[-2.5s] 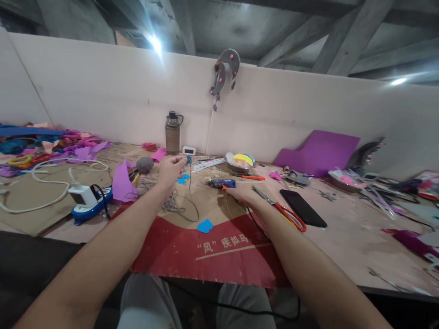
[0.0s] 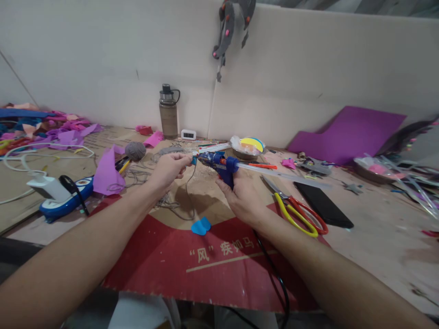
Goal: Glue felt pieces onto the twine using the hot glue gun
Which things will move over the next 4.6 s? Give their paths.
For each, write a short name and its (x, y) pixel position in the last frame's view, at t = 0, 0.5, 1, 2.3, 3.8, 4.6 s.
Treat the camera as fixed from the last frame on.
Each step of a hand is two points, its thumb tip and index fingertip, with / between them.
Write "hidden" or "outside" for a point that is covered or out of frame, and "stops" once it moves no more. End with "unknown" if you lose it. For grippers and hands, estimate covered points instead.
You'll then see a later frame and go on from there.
blue hot glue gun: (224, 165) (222, 166) (223, 166) (235, 163) hidden hidden
small teal felt piece with twine: (194, 160) (194, 161) (193, 159) (192, 158) (204, 166) (205, 170)
left hand: (193, 158)/(190, 164) (192, 160)/(189, 165) (192, 159)/(188, 165) (190, 156)/(189, 160) (204, 163)/(200, 168) (204, 167)/(203, 171)
right hand: (218, 178)/(216, 168) (218, 180)/(215, 169) (218, 180)/(216, 168) (227, 175)/(228, 175) (210, 161)/(209, 166) (207, 162)/(206, 167)

